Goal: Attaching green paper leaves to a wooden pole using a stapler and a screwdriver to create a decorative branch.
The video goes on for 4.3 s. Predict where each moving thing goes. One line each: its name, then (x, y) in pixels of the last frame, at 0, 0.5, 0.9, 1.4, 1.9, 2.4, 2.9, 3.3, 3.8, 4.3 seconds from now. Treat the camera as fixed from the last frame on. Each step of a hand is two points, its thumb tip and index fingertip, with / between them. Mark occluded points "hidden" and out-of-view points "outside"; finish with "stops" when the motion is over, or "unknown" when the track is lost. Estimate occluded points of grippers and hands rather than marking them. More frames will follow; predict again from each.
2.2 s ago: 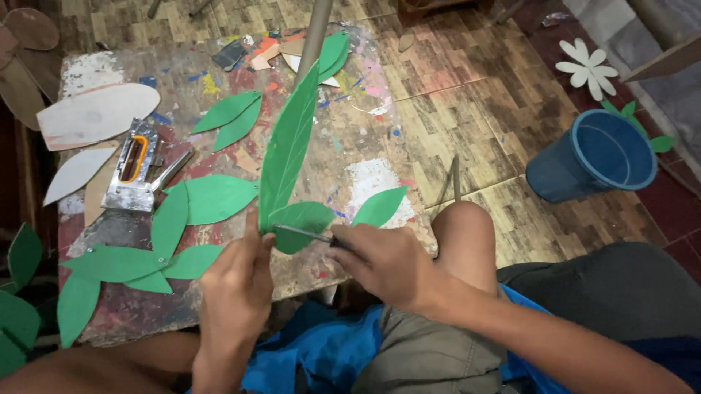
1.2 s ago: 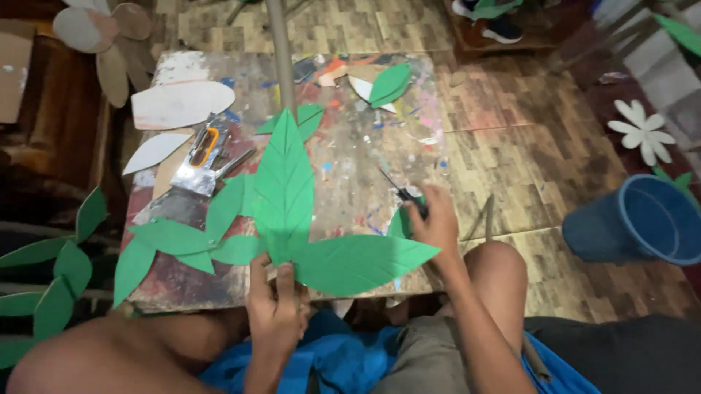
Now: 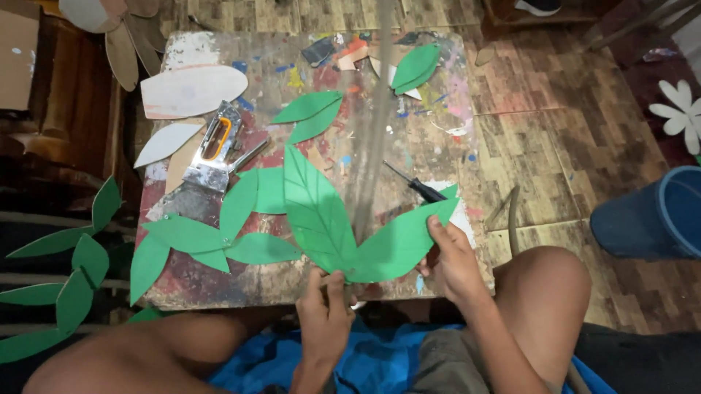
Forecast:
long curved wooden pole: (371, 153) (353, 160) (355, 156) (350, 158) (346, 160) (344, 157) stops
large veined green leaf pair: (353, 259) (343, 263) (346, 266) (341, 267) stops
left hand: (337, 274)/(341, 287) (324, 274)/(332, 292) (328, 279)/(338, 294) (320, 275)/(338, 285) (325, 272)/(325, 263) (324, 254)/(342, 273) (318, 254)/(334, 283) (318, 253)/(334, 280) (316, 253)/(334, 281) (325, 255)/(339, 277)
right hand: (431, 218)/(420, 237) (428, 238)/(434, 209) (412, 238)/(433, 203) (405, 242)/(424, 207) (407, 240)/(428, 205) (402, 237)/(426, 200) (402, 234)/(420, 202) (406, 237)/(423, 202) stops

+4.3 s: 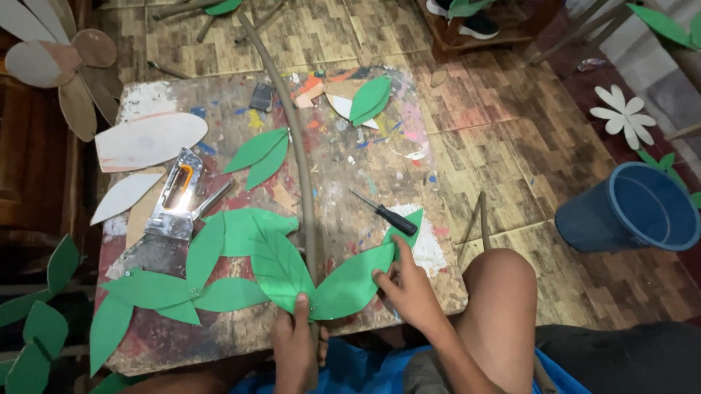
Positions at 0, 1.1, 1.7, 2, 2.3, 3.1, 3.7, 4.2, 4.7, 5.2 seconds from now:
black-handled screwdriver: (386, 212) (386, 212) (386, 212) (386, 212) (386, 212) (386, 212) (386, 212) (386, 212) (386, 215) (372, 226)
long curved wooden pole: (307, 192) (307, 188) (306, 190) (303, 195) (308, 201) (326, 216) stops
large veined green leaf pair: (313, 301) (315, 299) (315, 300) (312, 310) (316, 330) (342, 357) stops
small green leaf pair: (193, 288) (193, 288) (193, 288) (193, 288) (193, 288) (193, 288) (191, 287) (100, 319) (262, 262) (335, 234)
left hand: (298, 292)/(315, 314) (315, 305)/(315, 314) (314, 307)/(317, 317) (313, 313)/(320, 353) (317, 330)/(315, 351) (336, 359)/(332, 360) (143, 288)/(108, 300) outside (203, 259)/(195, 253) (303, 212)/(285, 198)
right hand: (374, 270)/(392, 232) (376, 270)/(395, 229) (381, 267)/(389, 241) (376, 266)/(378, 251) (378, 281)/(383, 250) (428, 263)/(428, 251) (417, 268)/(427, 255) (423, 267)/(425, 257) (392, 249)/(390, 242) (378, 219)/(395, 189)

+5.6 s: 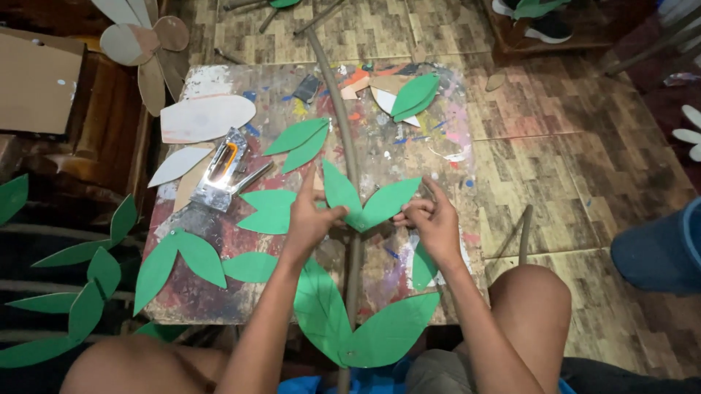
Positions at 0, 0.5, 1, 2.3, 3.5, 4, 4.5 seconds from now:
black-handled screwdriver: (401, 218) (409, 202) (429, 214) (399, 227) (399, 232) (384, 213) (373, 221)
left hand: (346, 212)/(313, 167) (334, 202)/(316, 176) (333, 204)/(320, 186) (340, 206)/(328, 189) (336, 213)/(326, 194) (343, 210)/(329, 192) (358, 227)/(334, 196)
right hand: (407, 213)/(428, 180) (414, 210)/(415, 189) (463, 219)/(455, 214) (404, 229)/(409, 220) (407, 230)/(410, 225) (378, 220)/(386, 196) (385, 223)/(378, 212)

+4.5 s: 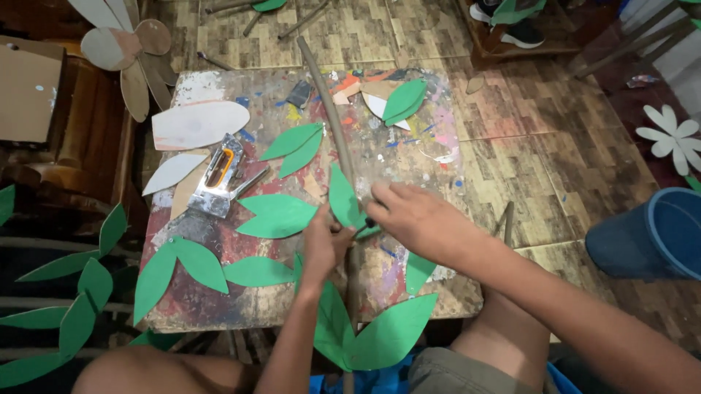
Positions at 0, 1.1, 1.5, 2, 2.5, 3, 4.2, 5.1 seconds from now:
small green leaf pair: (354, 220) (351, 220) (344, 214) (343, 214) (346, 218) (346, 219) (344, 213) (340, 208)
left hand: (355, 226)/(331, 198) (350, 229)/(338, 220) (348, 232)/(333, 218) (346, 225)/(335, 216) (352, 228)/(337, 219) (354, 229)/(334, 217) (351, 225)/(340, 220) (350, 228)/(341, 220)
right hand: (383, 221)/(377, 211) (374, 222)/(384, 223) (371, 223)/(381, 238) (359, 231)/(364, 220) (371, 217)/(377, 216) (390, 214)/(376, 210) (356, 199)/(383, 206) (368, 198)/(370, 214)

